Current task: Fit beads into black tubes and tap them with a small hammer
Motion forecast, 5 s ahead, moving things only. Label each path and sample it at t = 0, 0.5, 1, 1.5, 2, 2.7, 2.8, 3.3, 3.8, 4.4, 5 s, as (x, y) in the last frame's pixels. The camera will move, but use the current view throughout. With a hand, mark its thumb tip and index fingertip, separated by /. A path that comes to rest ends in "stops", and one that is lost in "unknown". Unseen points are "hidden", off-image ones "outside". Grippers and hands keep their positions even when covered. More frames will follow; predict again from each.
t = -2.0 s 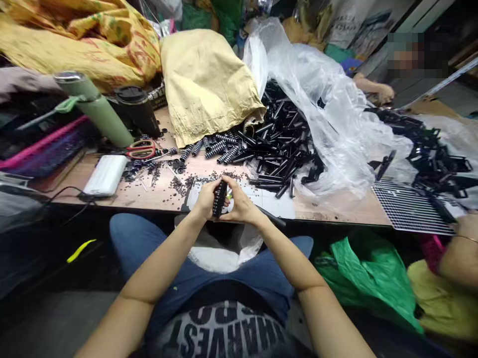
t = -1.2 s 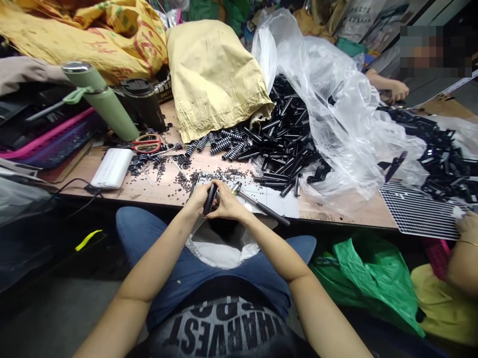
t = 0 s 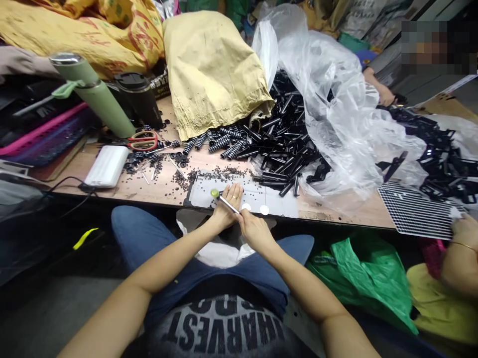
small hammer with yellow-green tip: (234, 210) (234, 210) (252, 197) (264, 208) (264, 208) (264, 208) (264, 208) (264, 208) (264, 208) (257, 206) (248, 191)
black tube with bead insert: (228, 197) (229, 202) (238, 245) hidden hidden hidden hidden hidden hidden hidden hidden
black beaded strip: hidden hidden (220, 143) (220, 155) (231, 173) (228, 197) (229, 198) (221, 203) (220, 195) (230, 195) (240, 215)
black tube: hidden hidden hidden (255, 147) (244, 186) (232, 198) (231, 198) (223, 203) (221, 194) (232, 196) (240, 215)
left hand: (241, 205)/(243, 189) (243, 206)/(244, 190) (225, 148)/(226, 142) (231, 156)/(228, 154) (244, 176)/(238, 179) (236, 178)/(239, 178) (236, 180)/(238, 180) (227, 186)/(229, 182) (217, 198)/(223, 188) (233, 201)/(237, 191) (238, 200)/(240, 193)
right hand: (241, 215)/(241, 219) (239, 214)/(241, 218) (253, 197)/(257, 198) (259, 149)/(252, 152) (239, 203)/(237, 165) (221, 220)/(234, 177) (224, 217)/(235, 177) (217, 220)/(225, 182) (224, 205)/(230, 185) (258, 209)/(258, 215) (253, 195)/(255, 200)

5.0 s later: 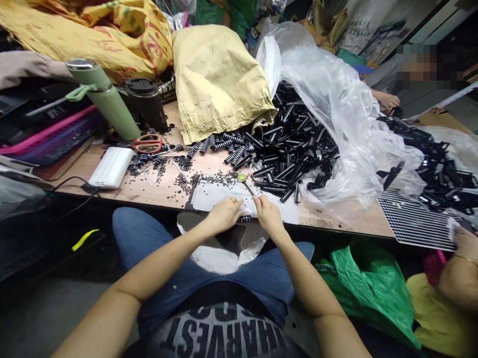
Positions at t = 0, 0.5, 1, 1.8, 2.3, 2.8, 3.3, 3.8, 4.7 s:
small hammer with yellow-green tip: (253, 195) (267, 202) (267, 202) (267, 202) (267, 202) (267, 202) (267, 202) (271, 206) (258, 202)
black beaded strip: hidden (202, 160) (223, 183) (225, 183) (228, 187) (231, 200) (235, 198) (235, 196) (242, 244)
black tube: hidden (258, 168) (236, 172) (247, 205) (243, 206) (235, 199) (236, 198) (236, 196) (242, 244)
left hand: (239, 204)/(241, 197) (200, 167)/(199, 164) (231, 181)/(230, 183) (228, 183)/(229, 172) (229, 177)/(234, 174) (239, 184)/(239, 179) (238, 201)/(239, 188) (233, 201)/(241, 195) (214, 148)/(211, 138)
right hand: (255, 199)/(256, 205) (254, 170)/(253, 167) (237, 172)/(246, 171) (235, 217)/(249, 192) (234, 224)/(245, 187) (226, 219)/(237, 177) (229, 212)/(238, 185) (269, 216)/(266, 219) (261, 205)/(264, 208)

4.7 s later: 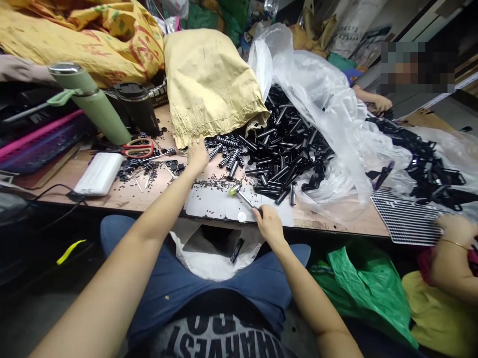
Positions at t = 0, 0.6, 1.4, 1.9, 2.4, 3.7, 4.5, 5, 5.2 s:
small hammer with yellow-green tip: (250, 206) (266, 214) stops
black beaded strip: (198, 147) (215, 159) (223, 192) (221, 201) (220, 200) (224, 192) (223, 194) (224, 208) (224, 208)
black tube: hidden (255, 160) (238, 200) (233, 202) (231, 208) (240, 212) (241, 209) (229, 207) (229, 207)
left hand: (206, 151)/(203, 141) (223, 167)/(220, 161) (220, 199)/(219, 200) (232, 203)/(228, 203) (212, 202)/(216, 194) (229, 191)/(228, 184) (227, 195)/(227, 187) (229, 189)/(232, 191) (229, 190)/(233, 188)
right hand: (255, 208)/(258, 211) (250, 158)/(246, 158) (235, 198)/(233, 200) (249, 190)/(226, 193) (225, 215)/(231, 196) (234, 224)/(245, 194) (233, 224)/(247, 191) (227, 223)/(232, 186) (227, 224)/(232, 187)

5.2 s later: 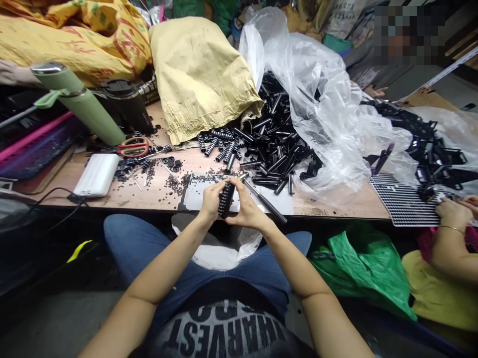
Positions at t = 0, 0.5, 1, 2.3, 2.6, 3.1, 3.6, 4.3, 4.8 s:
black beaded strip: hidden hidden hidden (227, 148) (211, 157) (217, 180) (223, 195) stops
black tube: hidden hidden (231, 164) (231, 164) (231, 168) (231, 179) (227, 193) stops
left hand: (227, 182)/(231, 180) (231, 185)/(234, 181) (231, 200)/(236, 192) (232, 152)/(233, 146) (221, 156)/(219, 157) (223, 166)/(225, 165) (229, 176)/(233, 178) (231, 181)/(232, 176) (228, 183)/(228, 176)
right hand: (227, 215)/(229, 179) (226, 215)/(231, 179) (263, 201)/(266, 201) (236, 178)/(235, 175) (224, 170)/(221, 169) (225, 198)/(233, 158) (222, 214)/(230, 172) (220, 211)/(231, 176) (217, 208)/(226, 175)

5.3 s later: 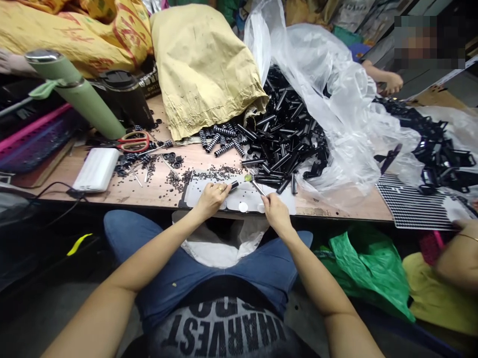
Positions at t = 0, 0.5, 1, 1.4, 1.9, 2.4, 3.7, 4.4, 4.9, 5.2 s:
small hammer with yellow-green tip: (261, 194) (228, 204) (252, 191) (253, 205) (253, 205) (253, 205) (253, 205) (252, 206) (257, 202) (233, 212)
black beaded strip: (228, 188) (225, 192) (227, 230) hidden hidden hidden hidden hidden hidden hidden
black tube: (229, 188) (226, 192) (227, 230) hidden hidden hidden hidden hidden hidden hidden
black beaded strip: hidden hidden hidden (223, 145) (221, 172) hidden (231, 191) (228, 191) (232, 193) (229, 197)
black tube: hidden hidden (253, 163) (255, 157) (232, 166) (236, 194) (233, 190) (229, 191) (233, 192) (230, 197)
left hand: (224, 193)/(232, 186) (240, 201)/(239, 183) (225, 159)/(226, 160) (226, 150)/(228, 149) (234, 172)/(231, 173) unknown
right hand: (264, 199)/(265, 202) (237, 206)/(236, 208) (254, 195)/(256, 199) (253, 160)/(249, 159) (238, 166)/(236, 168) (231, 198)/(237, 185) (225, 208)/(233, 178) (261, 210)/(258, 222) (261, 209)/(257, 221) (240, 216)/(240, 224)

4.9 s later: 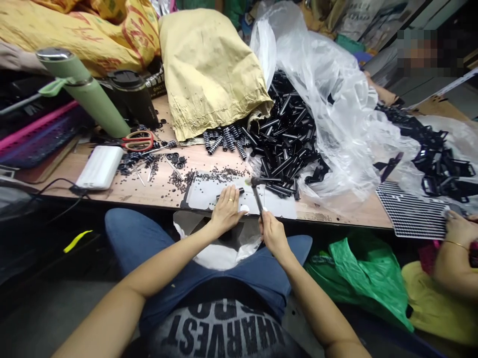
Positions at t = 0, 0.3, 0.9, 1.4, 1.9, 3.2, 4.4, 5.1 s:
small hammer with yellow-green tip: (259, 204) (235, 213) (256, 193) (261, 200) (261, 200) (271, 198) (253, 195) (258, 202)
black beaded strip: hidden hidden (215, 137) (230, 169) (226, 184) (232, 192) hidden hidden
black tube: hidden hidden hidden (244, 166) (239, 185) (235, 191) hidden hidden
black beaded strip: hidden hidden hidden hidden hidden hidden (206, 132) (195, 135)
left hand: (244, 207)/(238, 188) (242, 208)/(242, 189) (222, 142)/(221, 133) (244, 170)/(238, 170) (232, 168)/(235, 165) (231, 197)/(238, 190) (213, 138)/(206, 127) (203, 135)/(200, 127)
right hand: (262, 211)/(258, 223) (241, 218)/(240, 226) (258, 182)/(259, 179) (245, 166)/(245, 159) (230, 206)/(243, 161) (269, 206)/(267, 209) (255, 191)/(258, 190) (247, 146)/(248, 146)

